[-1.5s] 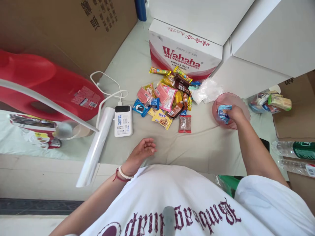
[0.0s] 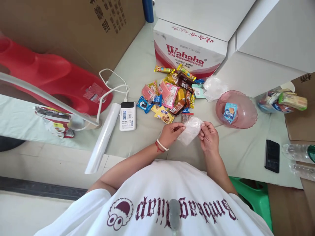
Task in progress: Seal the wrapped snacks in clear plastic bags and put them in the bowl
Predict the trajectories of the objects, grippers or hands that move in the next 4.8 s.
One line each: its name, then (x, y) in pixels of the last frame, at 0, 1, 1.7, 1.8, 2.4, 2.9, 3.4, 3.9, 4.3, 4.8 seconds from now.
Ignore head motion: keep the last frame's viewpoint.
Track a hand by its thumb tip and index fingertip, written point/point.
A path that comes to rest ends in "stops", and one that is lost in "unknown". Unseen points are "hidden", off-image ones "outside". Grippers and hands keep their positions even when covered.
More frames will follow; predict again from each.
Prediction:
clear plastic sheet: (190, 130) (184, 132) (166, 128) (170, 132) (177, 138) (179, 134) (180, 139) (178, 142) (180, 136) (179, 137)
left hand: (187, 129)/(186, 129) (163, 124)/(161, 127) (162, 123)/(167, 120) (171, 130)/(175, 123) (168, 131)/(165, 130) (168, 124)/(166, 125) (170, 128)/(170, 117) (178, 127)/(181, 126) (178, 124)/(181, 124) (173, 133)/(174, 127)
right hand: (201, 124)/(202, 125) (211, 133)/(210, 133) (175, 124)/(177, 127) (176, 124)/(176, 127) (190, 126)/(189, 126) (194, 126)/(193, 124) (184, 120)/(185, 115) (180, 126)/(178, 123) (186, 131)/(184, 126) (192, 125)/(192, 125)

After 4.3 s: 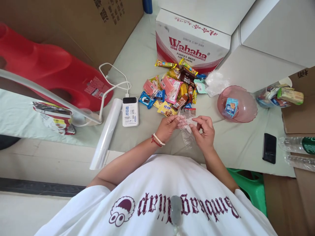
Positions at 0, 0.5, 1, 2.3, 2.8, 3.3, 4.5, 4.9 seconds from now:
clear plastic sheet: (185, 130) (184, 131) (177, 128) (176, 136) (178, 136) (177, 139) (170, 140) (171, 140)
yellow cookie packet: (167, 110) (167, 110) (167, 110) (167, 110) (167, 110) hidden (175, 142) (175, 142)
clear plastic sheet: (191, 122) (189, 123) (191, 126) (198, 122) stops
left hand: (183, 118)/(185, 119) (178, 127)/(178, 121) (159, 123)/(162, 117) (161, 153)/(166, 134) (157, 155)/(164, 136) (156, 157)/(163, 140) (147, 162)/(158, 149) (151, 147)/(152, 148)
right hand: (190, 125)/(189, 120) (197, 119)/(196, 120) (199, 114)/(202, 117) (188, 135)/(183, 125) (184, 118)/(183, 116) unknown

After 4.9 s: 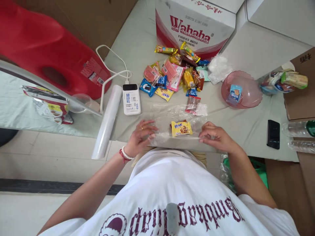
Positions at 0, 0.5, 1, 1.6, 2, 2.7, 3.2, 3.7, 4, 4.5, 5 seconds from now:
clear plastic sheet: (176, 126) (178, 122) (171, 127) (186, 125) (187, 123) (197, 120) (253, 85) (233, 86) stops
yellow cookie packet: (182, 128) (182, 127) (179, 126) (180, 128) (186, 125) (197, 119) (253, 85) (233, 86) stops
clear plastic sheet: (201, 109) (201, 109) (201, 109) (201, 109) (201, 109) (201, 109) (201, 109) (201, 109) (201, 110) (187, 103) (191, 116)
left hand: (155, 134)/(156, 136) (167, 129)/(172, 125) (158, 124)/(164, 124) (178, 123)/(182, 125) (184, 125)/(179, 110) (193, 142)/(198, 119) (166, 134)/(164, 126) (162, 133)/(160, 131) (181, 118)/(179, 118) (180, 99)/(174, 102) (186, 107)/(179, 107)
right hand: (200, 139)/(199, 139) (180, 110)/(180, 106) (183, 133)/(173, 131) (185, 135)/(176, 133) (195, 123)/(195, 121) (193, 130)/(196, 116) (257, 80)/(249, 79) (218, 93)/(215, 91) (203, 108)/(199, 108) (207, 122)/(205, 123) (195, 106)/(193, 109)

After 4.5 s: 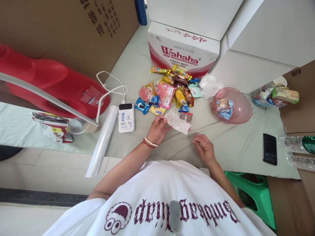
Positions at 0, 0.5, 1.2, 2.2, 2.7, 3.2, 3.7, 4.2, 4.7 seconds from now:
clear plastic sheet: (177, 122) (180, 134) (184, 133) (178, 130) (171, 128) (170, 131) (172, 133) (172, 131) (173, 128)
left hand: (169, 119)/(165, 121) (175, 127)/(169, 125) (166, 131)/(164, 132) (173, 127)/(168, 133) (165, 125)/(163, 130) (157, 122)/(160, 131) (168, 124)/(170, 139) (158, 129)/(154, 126) (165, 126)/(165, 130)
right hand: (197, 140)/(195, 140) (183, 126)/(183, 127) (195, 126)/(197, 127) (192, 130)/(192, 128) (192, 132)/(193, 134) (192, 127)/(193, 126) (178, 134)/(178, 131) (189, 124)/(190, 127) (192, 120)/(194, 125)

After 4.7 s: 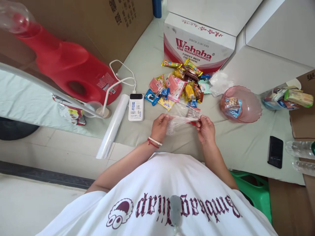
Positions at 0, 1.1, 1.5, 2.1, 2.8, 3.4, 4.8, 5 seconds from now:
clear plastic sheet: (181, 120) (178, 118) (177, 126) (171, 127) (176, 133) (179, 134) (179, 140) (179, 137)
pink and white snack packet: (176, 88) (176, 88) (176, 88) (176, 88) (176, 88) (176, 88) (183, 132) (208, 113)
left hand: (173, 117)/(172, 122) (178, 125)/(179, 125) (162, 116)/(165, 119) (156, 113)/(159, 118) (158, 123)/(154, 120) (160, 136)/(168, 127) (164, 144)/(163, 127) (164, 145)/(161, 127)
right hand: (201, 114)/(201, 120) (181, 122)/(182, 126) (197, 128)/(197, 129) (192, 127)/(192, 127) (200, 138)/(202, 140) (196, 129)/(196, 130) (191, 131)/(189, 129) (213, 118)/(212, 116)

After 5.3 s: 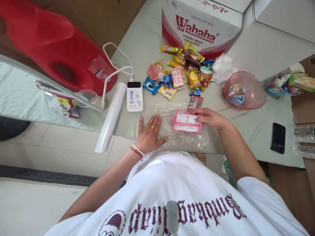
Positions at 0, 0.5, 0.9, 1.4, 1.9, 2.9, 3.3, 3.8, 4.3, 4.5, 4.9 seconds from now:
clear plastic sheet: (181, 130) (180, 127) (178, 121) (176, 117) (180, 118) (171, 123) (169, 125) (172, 125) (172, 125) (175, 123) (182, 129)
pink and white snack packet: (187, 122) (180, 121) (180, 121) (180, 121) (181, 118) (171, 122) (171, 123) (171, 124) (170, 124) (174, 121) (178, 125)
left hand: (167, 136)/(163, 118) (163, 148)/(168, 132) (162, 145)/(165, 129) (154, 119)/(151, 118) (168, 124)/(178, 119) (158, 114)/(162, 115) (156, 118)/(160, 111) (161, 117)/(164, 113) (161, 118)/(159, 121) (172, 126)/(177, 122) (178, 132)/(179, 127)
right hand: (195, 120)/(190, 118) (191, 147)/(189, 139) (197, 125)/(194, 126) (202, 111)/(200, 111) (180, 105)/(179, 105) (178, 128)/(172, 120) (178, 132)/(170, 131) (178, 133)/(168, 128) (177, 136)/(168, 133) (176, 134)/(170, 134) (194, 136)/(191, 132)

